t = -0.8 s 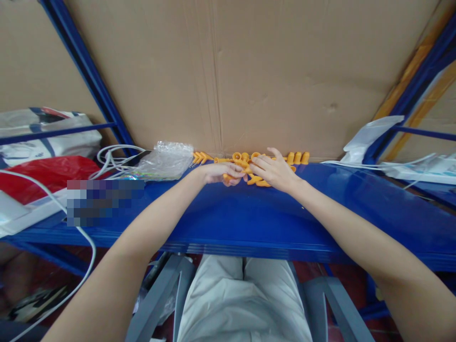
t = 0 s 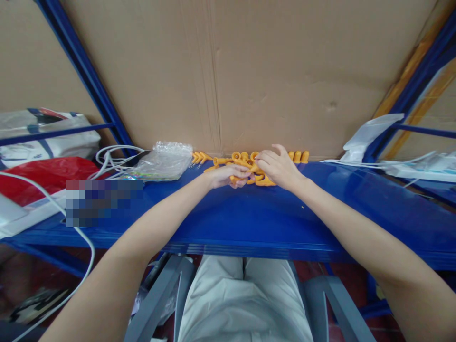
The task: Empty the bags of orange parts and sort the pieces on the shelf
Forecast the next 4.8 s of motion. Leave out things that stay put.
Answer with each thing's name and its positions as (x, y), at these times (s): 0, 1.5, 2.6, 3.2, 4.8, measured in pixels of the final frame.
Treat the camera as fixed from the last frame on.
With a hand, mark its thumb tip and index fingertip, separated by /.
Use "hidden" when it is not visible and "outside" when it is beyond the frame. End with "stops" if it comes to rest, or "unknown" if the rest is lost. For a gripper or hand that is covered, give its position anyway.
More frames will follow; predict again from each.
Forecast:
orange T-handle corkscrew: (239, 175) (248, 177) (235, 144) (202, 148) (203, 156)
orange corkscrew cap: (255, 168) (312, 166) (313, 159) (313, 156) (313, 155)
left hand: (255, 176)/(252, 180) (252, 184)/(252, 187) (233, 150)/(237, 149) (206, 155)/(206, 152) (209, 165)/(204, 154)
right hand: (261, 163)/(255, 167) (307, 167)/(311, 166) (306, 164)/(310, 163) (311, 163)/(311, 160) (311, 159)/(310, 159)

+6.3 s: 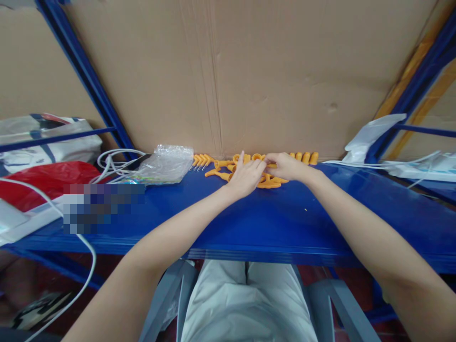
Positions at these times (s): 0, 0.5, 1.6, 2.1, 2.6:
orange T-handle corkscrew: (262, 164) (260, 173) (257, 175) (219, 145) (201, 153)
orange corkscrew cap: (271, 163) (268, 173) (294, 164) stops
left hand: (258, 172)/(267, 163) (255, 178)/(263, 175) (263, 177)/(263, 178) (223, 146)/(226, 142) (203, 155)/(206, 152)
right hand: (264, 169)/(260, 169) (266, 175)/(264, 175) (291, 163)/(291, 162) unknown

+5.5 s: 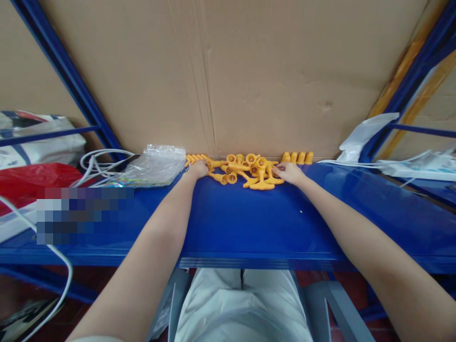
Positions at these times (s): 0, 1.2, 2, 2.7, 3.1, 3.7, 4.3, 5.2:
orange T-handle corkscrew: (212, 175) (212, 175) (218, 157) (239, 157) (236, 162) (236, 171) stops
orange corkscrew cap: (221, 179) (221, 179) (233, 169) (253, 153) (250, 158) (253, 163) (250, 166) (288, 152)
right hand: (272, 169)/(274, 169) (273, 168)/(274, 170) (276, 162)/(275, 163) (255, 137)/(259, 156) (249, 155)/(254, 158) (261, 163)/(252, 158) (254, 166)/(249, 165) (286, 153)/(286, 149)

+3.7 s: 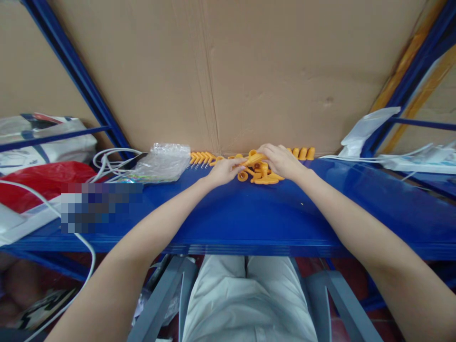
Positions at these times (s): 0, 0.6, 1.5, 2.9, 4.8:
orange T-handle corkscrew: (240, 165) (244, 164) (241, 166) (208, 131) hidden
orange corkscrew cap: (255, 159) (252, 162) (290, 148) (297, 159) (296, 157)
left hand: (242, 166)/(247, 161) (241, 168)/(247, 160) (245, 170)/(248, 166) (208, 141)/(208, 134) unknown
right hand: (263, 160)/(254, 154) (256, 162)/(251, 161) (287, 149)/(288, 145) (299, 167)/(294, 164) (298, 167)/(292, 165)

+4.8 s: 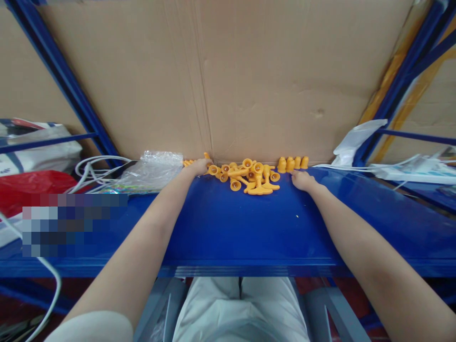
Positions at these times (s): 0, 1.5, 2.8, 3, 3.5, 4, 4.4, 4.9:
orange T-handle corkscrew: hidden hidden (209, 163) (224, 151) (237, 151) (228, 161) (228, 163) (229, 166)
orange corkscrew cap: hidden hidden (223, 178) (240, 159) (253, 150) (244, 161) (244, 161) (246, 164)
right hand: (293, 175)/(287, 173) (293, 176)/(287, 174) (291, 165)/(288, 165) (271, 155)/(266, 156) (262, 143)/(258, 150) (248, 161)/(249, 162) (248, 167)/(245, 156) (249, 172)/(246, 158)

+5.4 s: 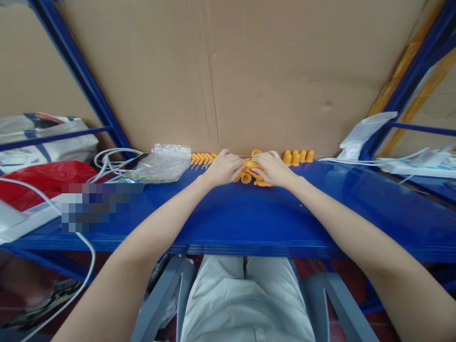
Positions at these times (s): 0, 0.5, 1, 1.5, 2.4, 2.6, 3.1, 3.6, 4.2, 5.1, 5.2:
orange T-handle corkscrew: (239, 164) (240, 166) (241, 166) (242, 166) (235, 166) (235, 166) (234, 166) (227, 163) (221, 159) (218, 157) (218, 157)
orange corkscrew cap: (252, 164) (252, 166) (252, 167) (254, 167) (306, 158) (307, 165) (307, 166) (306, 162) stops
left hand: (243, 167)/(242, 168) (243, 169)/(241, 171) (243, 169)/(243, 171) (244, 168)/(243, 170) (236, 166)/(234, 169) (235, 167)/(234, 169) (236, 167)/(234, 170) (227, 164)/(230, 165) (218, 160)/(222, 159) (223, 165)/(225, 159) unknown
right hand: (250, 169)/(248, 164) (250, 170)/(247, 165) (251, 171)/(247, 166) (252, 169)/(248, 166) (301, 158)/(303, 155) (304, 163)/(304, 160) (305, 166)/(306, 169) (304, 169)/(303, 165) (295, 169)/(297, 168) stops

